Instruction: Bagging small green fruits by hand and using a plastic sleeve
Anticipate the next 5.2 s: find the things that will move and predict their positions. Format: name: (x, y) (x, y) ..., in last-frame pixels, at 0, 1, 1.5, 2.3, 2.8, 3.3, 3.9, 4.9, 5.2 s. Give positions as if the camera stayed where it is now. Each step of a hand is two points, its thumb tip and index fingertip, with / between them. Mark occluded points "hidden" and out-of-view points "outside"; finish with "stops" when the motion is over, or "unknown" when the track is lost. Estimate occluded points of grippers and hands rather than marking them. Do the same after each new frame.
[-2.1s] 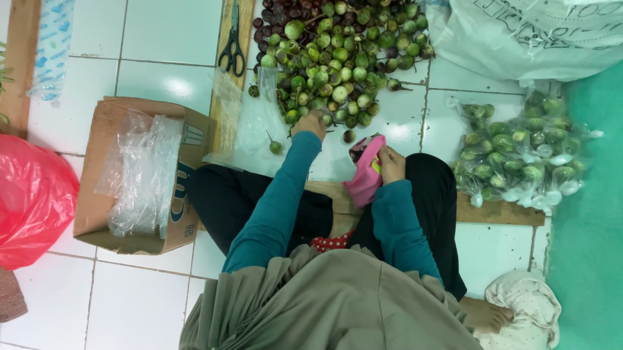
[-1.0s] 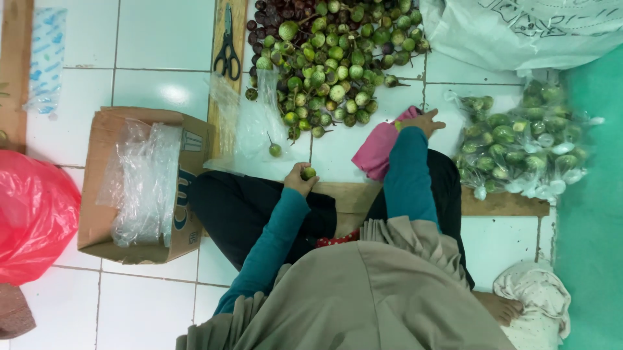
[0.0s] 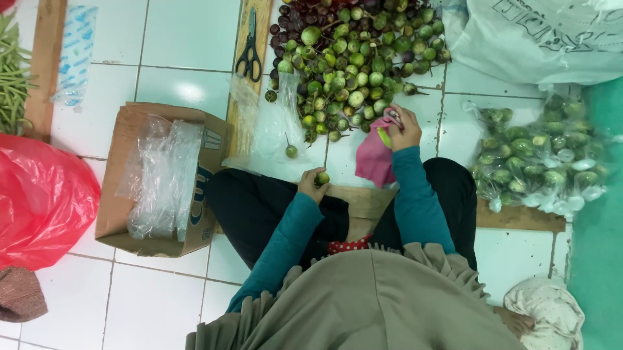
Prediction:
pink patterned cloth: (377, 151) (399, 164) (376, 168) (361, 185) (358, 165) (365, 172) (358, 177) (357, 183) (361, 180)
small yellow-green round fruit: (322, 178) (387, 190) (357, 171) (334, 165) (345, 169) (351, 171) (347, 178) stops
left hand: (328, 183)/(324, 169) (393, 198)/(385, 174) (363, 183)/(356, 163) (339, 175)/(333, 154) (354, 178)/(347, 157) (354, 178)/(345, 159) (350, 184)/(347, 167) (349, 190)/(341, 158) (347, 182)/(345, 159)
right hand: (394, 126)/(391, 103) (405, 159)/(397, 148) (397, 156)/(386, 149) (375, 164)/(373, 175) (354, 166)/(355, 154) (372, 148)/(373, 153) (356, 154)/(360, 163) (346, 159)/(354, 166) (355, 151)/(359, 158)

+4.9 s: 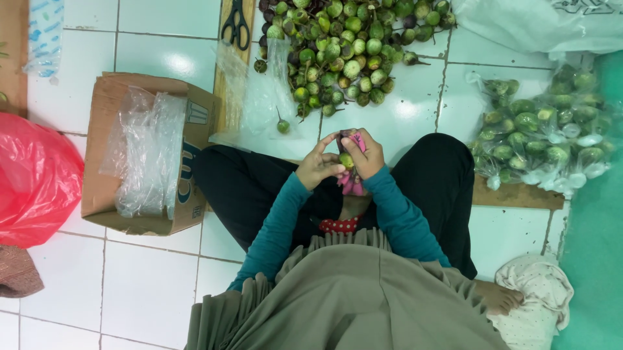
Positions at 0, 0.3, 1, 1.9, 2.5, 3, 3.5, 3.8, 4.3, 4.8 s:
pink patterned cloth: (352, 162) (357, 159) (357, 153) (351, 158) (359, 152) (358, 154) (351, 158) (367, 148) (348, 151) (349, 147)
small yellow-green round fruit: (346, 159) (347, 156) (345, 150) (339, 146) (345, 146) (347, 149) (343, 150) (332, 142) (336, 150) (335, 150)
left hand: (344, 169)/(336, 135) (342, 161)/(341, 136) (340, 152)/(341, 144) (343, 154)/(336, 141) (347, 155)/(339, 131) (348, 160)/(337, 130) (348, 161)/(338, 132) (336, 151)/(325, 135) (337, 143)/(337, 144) (332, 140)/(333, 145)
right hand: (341, 136)/(349, 144) (351, 127)/(355, 135) (364, 127)/(363, 132) (345, 139)/(348, 141) (366, 127)/(367, 132) (360, 126)/(359, 132) (342, 136)/(349, 139) (379, 119)/(379, 125) (335, 133)/(345, 133) (344, 137)/(350, 134)

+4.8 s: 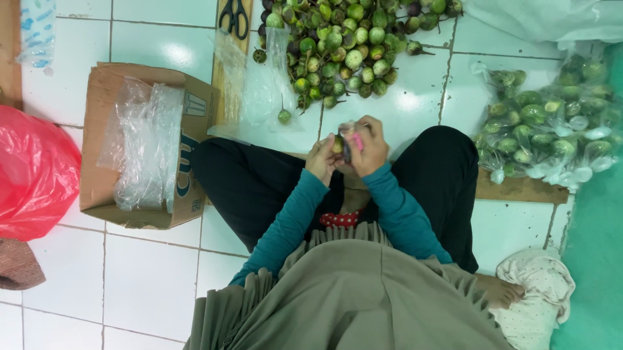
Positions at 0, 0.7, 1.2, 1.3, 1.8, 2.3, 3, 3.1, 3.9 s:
pink patterned cloth: (351, 143) (354, 146) (353, 156) (352, 158) (361, 153) (363, 151) (335, 129) (323, 118) (372, 135)
small yellow-green round fruit: (337, 146) (333, 145) (330, 145) (329, 146) (344, 133) (347, 130) (324, 95) (312, 93) hidden
clear plastic sleeve: (269, 83) (269, 83) (269, 83) (269, 83) (275, 79) (278, 86) (291, 109) stops
left hand: (334, 136)/(335, 140) (333, 141)/(337, 145) (339, 146)/(330, 133) (337, 147)/(331, 135) (290, 62)/(287, 51) (288, 46)/(280, 42) (295, 112)/(288, 108) (294, 113)/(287, 107) (286, 115)/(278, 115)
right hand: (347, 133)/(353, 129) (328, 137)/(336, 129) (333, 133)/(345, 136) (331, 141)/(344, 138) (351, 127)/(357, 130) (352, 126)/(358, 128) (317, 96)/(325, 84) (298, 93)/(308, 83) (359, 98)/(366, 98)

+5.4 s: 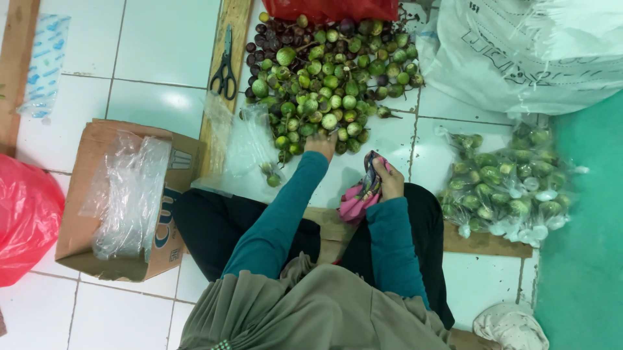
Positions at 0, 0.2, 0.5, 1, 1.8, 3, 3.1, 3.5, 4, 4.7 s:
pink patterned cloth: (362, 190) (362, 191) (361, 194) (357, 192) (332, 199) (335, 212) (335, 211) (330, 213) (333, 209) (336, 214)
small green and white round fruit: hidden hidden (326, 158) (313, 179) (306, 192) (297, 197) (298, 197) (295, 191) (307, 203) (298, 200)
left hand: (324, 151)/(334, 133) (326, 147)/(332, 137) (329, 161)/(318, 152) (317, 186)/(309, 170) (308, 195)/(305, 183) (302, 196)/(301, 187) (304, 198)/(301, 188) (295, 192)/(295, 184) (312, 207)/(310, 193) (302, 202)/(299, 188)
right hand: (374, 160)/(376, 160) (374, 161)/(375, 162) (373, 162)/(373, 164) (360, 165)/(364, 165) (315, 194)/(319, 182) (310, 210)/(305, 191) (313, 206)/(308, 189) (304, 211)/(303, 201) (313, 187)/(320, 185) (304, 204)/(309, 199)

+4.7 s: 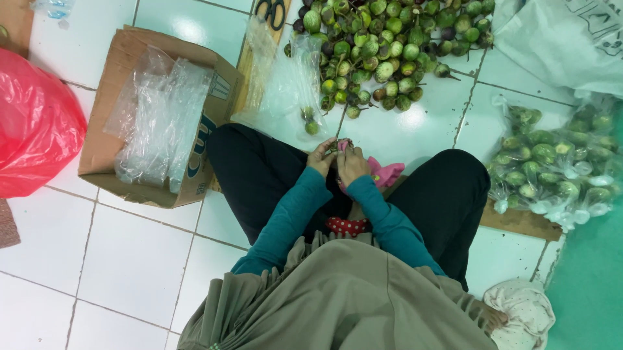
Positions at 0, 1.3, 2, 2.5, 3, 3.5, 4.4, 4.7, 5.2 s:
pink patterned cloth: (371, 168) (365, 169) (368, 154) (371, 154) (369, 157) (367, 161) (368, 162) (370, 164) (367, 158)
small green and white round fruit: (333, 149) (341, 150) (359, 146) (360, 141) (356, 144) (355, 143) (352, 145) (361, 146) (354, 143)
left hand: (337, 152)/(336, 136) (345, 157)/(340, 137) (358, 154)/(357, 130) (365, 149)/(356, 123) (357, 153)/(344, 119) (356, 151)/(348, 114) (357, 149)/(353, 129) (356, 149)/(353, 128) (350, 140)/(354, 142)
right hand: (340, 153)/(344, 149) (349, 139)/(354, 139) (379, 126)/(379, 125) (382, 131)/(377, 129) (377, 131)/(372, 131) (361, 139)/(364, 130) (360, 138)/(366, 132) (370, 133)/(372, 137) (368, 131)/(366, 128)

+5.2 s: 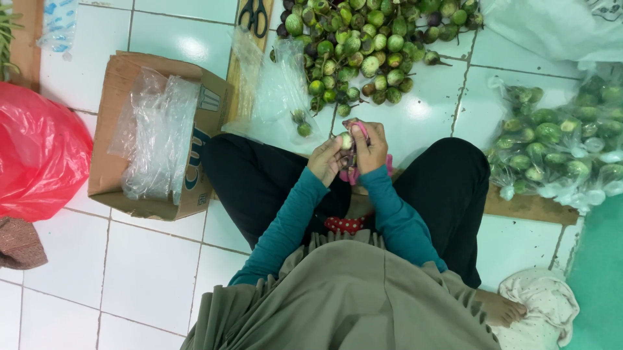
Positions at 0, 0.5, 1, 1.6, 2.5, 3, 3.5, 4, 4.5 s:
pink patterned cloth: (357, 155) (357, 148) (356, 150) (361, 150) (352, 156) (375, 156) (346, 146) (344, 147) (339, 156)
small green and white round fruit: (345, 141) (347, 142) (344, 141) (351, 142) (333, 135) (343, 139) (330, 132) (327, 133) (322, 132)
left hand: (340, 138)/(345, 140) (342, 131)/(351, 137) (346, 131)/(350, 130) (344, 137)/(353, 135) (331, 130)/(336, 129) (341, 132)/(349, 139) (331, 130)/(334, 131) (327, 128)/(332, 136) (322, 127)/(325, 137)
right hand: (355, 127)/(354, 125) (356, 122)/(355, 115) (355, 126)/(356, 118) (377, 117)/(364, 121) (358, 149)/(361, 152) (389, 129)/(383, 128) (341, 145)/(342, 137) (338, 147)/(339, 141) (333, 156)/(329, 149)

